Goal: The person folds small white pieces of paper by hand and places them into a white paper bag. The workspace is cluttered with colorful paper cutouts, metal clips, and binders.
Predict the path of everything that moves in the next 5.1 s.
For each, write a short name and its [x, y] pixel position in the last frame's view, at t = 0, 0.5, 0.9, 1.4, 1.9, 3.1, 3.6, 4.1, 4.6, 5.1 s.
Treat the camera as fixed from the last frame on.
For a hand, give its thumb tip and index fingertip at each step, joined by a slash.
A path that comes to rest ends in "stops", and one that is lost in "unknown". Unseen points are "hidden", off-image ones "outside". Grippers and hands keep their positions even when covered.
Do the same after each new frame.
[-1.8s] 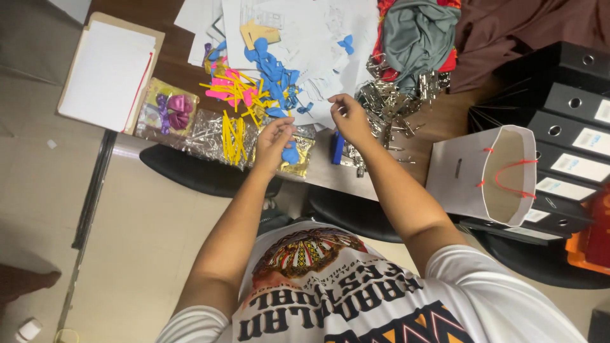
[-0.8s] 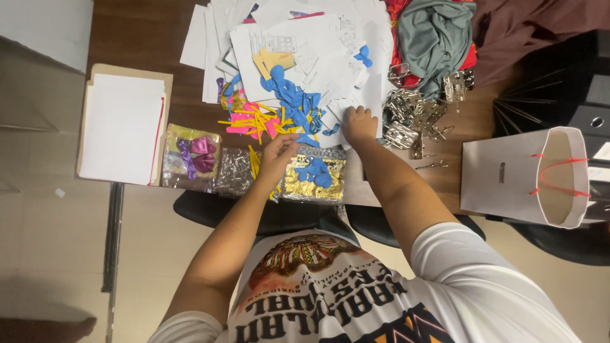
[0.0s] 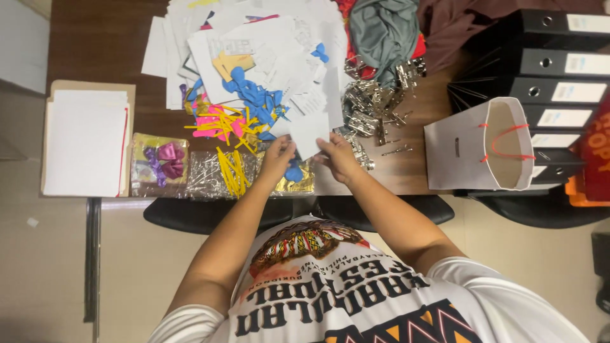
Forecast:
stack of small white paper slips: [297, 134] [277, 140] [276, 142] [250, 150] [250, 150] [285, 132] [253, 151] [295, 138] [320, 134] [282, 135]
small white paper slip: hidden hidden [301, 119] [290, 127] [296, 124] hidden hidden hidden hidden hidden
small white paper slip: hidden hidden [319, 103] [319, 103] [319, 103] [319, 103] [315, 105] [346, 114] hidden hidden
left hand: [294, 145]/[294, 139] [273, 140]/[275, 135] [266, 141]/[273, 136] [251, 155]/[246, 141] [250, 158]/[250, 147] [284, 138]/[283, 127] [255, 156]/[252, 146] [295, 145]/[295, 133] [317, 140]/[318, 128] [282, 144]/[280, 132]
right hand: [320, 139]/[318, 137] [324, 129]/[321, 127] [287, 148]/[290, 137] [293, 142]/[296, 128] [306, 131]/[308, 128] [325, 120]/[327, 111] [319, 114]/[323, 106] [353, 121]/[355, 113] [328, 143]/[336, 129] [326, 125]/[330, 115]

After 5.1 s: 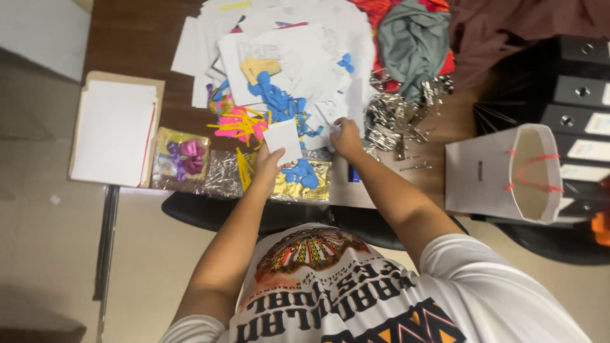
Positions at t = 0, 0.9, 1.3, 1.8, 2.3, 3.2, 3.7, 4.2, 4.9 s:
stack of small white paper slips: [283, 141] [281, 143] [296, 138] [301, 139] [318, 141] [320, 142] [299, 146] [295, 146] [278, 143]
small white paper slip: [331, 110] [348, 111] [365, 131] [343, 146] [339, 149] [329, 149] [345, 144] hidden hidden
left hand: [283, 149]/[282, 138] [280, 151]/[281, 139] [295, 146]/[297, 135] [307, 148]/[309, 137] [312, 152]/[312, 141] [295, 142]/[305, 138] [295, 153]/[299, 145] [295, 153]/[296, 143] [276, 154]/[276, 141]
right hand: [331, 133]/[336, 124] [361, 120]/[360, 120] [372, 143]/[371, 140] [346, 157]/[347, 148] [333, 167]/[337, 152] [330, 163]/[335, 148] [351, 153]/[349, 151] [310, 162]/[315, 152] [316, 138]/[332, 123]

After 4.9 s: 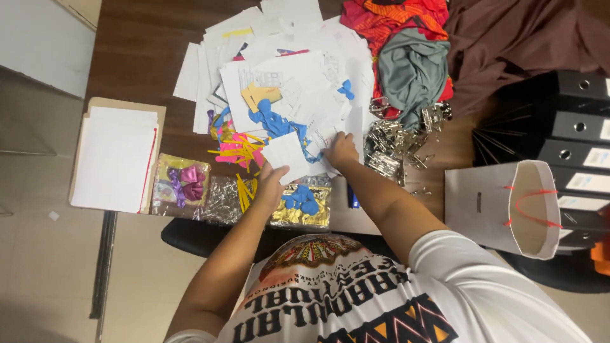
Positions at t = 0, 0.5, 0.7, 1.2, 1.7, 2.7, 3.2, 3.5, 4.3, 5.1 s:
stack of small white paper slips: [286, 157] [284, 160] [291, 156] [308, 152] [310, 156] [289, 153] [298, 151] [300, 152] [314, 164] [310, 164]
small white paper slip: [325, 136] [344, 137] [360, 141] [335, 153] hidden hidden hidden hidden hidden hidden
small white paper slip: hidden hidden hidden hidden hidden [331, 132] [346, 136] [354, 139] hidden hidden
left hand: [285, 168]/[284, 155] [283, 169]/[284, 157] [290, 167]/[292, 154] [309, 162]/[313, 152] [310, 165]/[312, 153] [290, 162]/[290, 148] [298, 161]/[299, 151] [300, 162]/[301, 151] [308, 162]/[315, 157] [309, 176]/[310, 160]
right hand: [323, 151]/[338, 137] [350, 145]/[352, 145] [360, 156]/[358, 157] [343, 163]/[341, 165] [336, 161]/[338, 155] [330, 147]/[338, 134] [348, 139]/[351, 138] [360, 141]/[356, 144] [325, 167]/[324, 158] [314, 163]/[311, 154]

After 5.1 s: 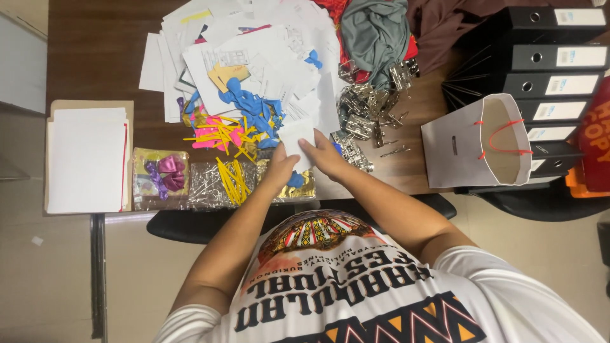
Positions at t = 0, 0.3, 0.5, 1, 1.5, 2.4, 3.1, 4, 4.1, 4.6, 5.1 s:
stack of small white paper slips: [297, 143] [299, 138] [299, 141] [304, 150] [304, 150] [301, 159] [324, 168] [452, 157] [469, 159] [506, 157] [551, 141]
left hand: [298, 155]/[297, 140] [298, 147]/[301, 134] [298, 148]/[306, 136] [302, 154]/[313, 145] [289, 134]/[311, 133] [293, 150]/[310, 146] [318, 179]/[333, 175] [403, 153]/[406, 156] [415, 153]/[418, 156] [443, 154]/[443, 156] [469, 149]/[462, 160]
right hand: [301, 141]/[297, 133] [302, 138]/[299, 127] [303, 138]/[303, 126] [299, 178]/[297, 119] [300, 182]/[302, 115] [305, 193]/[294, 126] [325, 169]/[317, 155] [423, 156]/[425, 142] [430, 159]/[428, 146] [454, 157]/[453, 137] [495, 144]/[490, 126]

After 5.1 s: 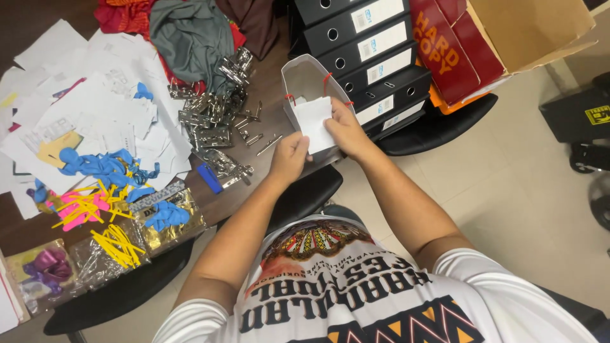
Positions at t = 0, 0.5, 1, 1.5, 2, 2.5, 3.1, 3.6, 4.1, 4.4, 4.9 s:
stack of small white paper slips: [315, 124] [297, 111] [267, 115] [263, 129] [268, 127] [264, 129] [248, 132] [248, 132] [248, 132] [248, 132] hidden
left hand: [306, 137]/[309, 149] [289, 126]/[293, 137] [258, 144]/[250, 143] [256, 143]/[251, 142] [259, 145]/[254, 145] [258, 151]/[252, 150] [251, 154]/[245, 154] [220, 166]/[215, 161] [170, 208]/[165, 205] [132, 233]/[130, 230] [102, 240]/[104, 235]
right hand: [325, 124]/[313, 107] [312, 109]/[309, 105] [278, 108]/[279, 108] [266, 122]/[266, 118] [274, 118]/[276, 115] [268, 122]/[269, 118] [247, 129]/[240, 123] [256, 137]/[251, 137] [168, 182]/[164, 182] [135, 207]/[132, 207] [118, 217]/[117, 216]

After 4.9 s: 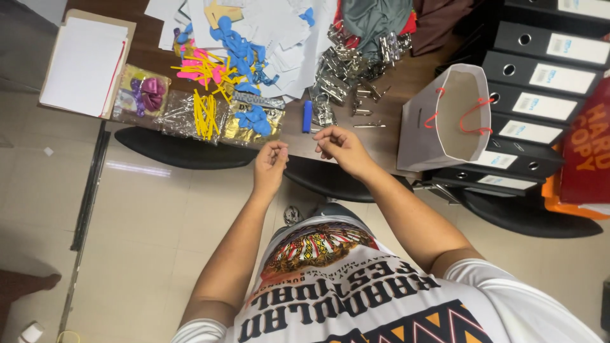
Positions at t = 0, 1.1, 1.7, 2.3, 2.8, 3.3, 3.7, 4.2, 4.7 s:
small printed white paper slip: hidden hidden hidden [327, 65] [334, 88] [292, 103] [274, 111] [276, 103] [299, 103]
small white paper slip: hidden hidden hidden hidden hidden hidden [310, 60] [321, 74] [333, 89]
left hand: [285, 150]/[286, 147] [265, 104]/[274, 107] [265, 100]/[272, 102] [278, 104]/[284, 107] [306, 103]/[312, 105] [289, 104]/[290, 95] [270, 110]/[271, 103] [271, 104]/[272, 96] [289, 95]/[298, 97]
right hand: [320, 142]/[316, 140] [296, 84]/[292, 80] [308, 61]/[309, 71] [336, 77]/[339, 76] [347, 96]/[350, 92] [321, 89]/[320, 89] [318, 69]/[318, 62] [323, 85]/[334, 82] [345, 89]/[349, 83]

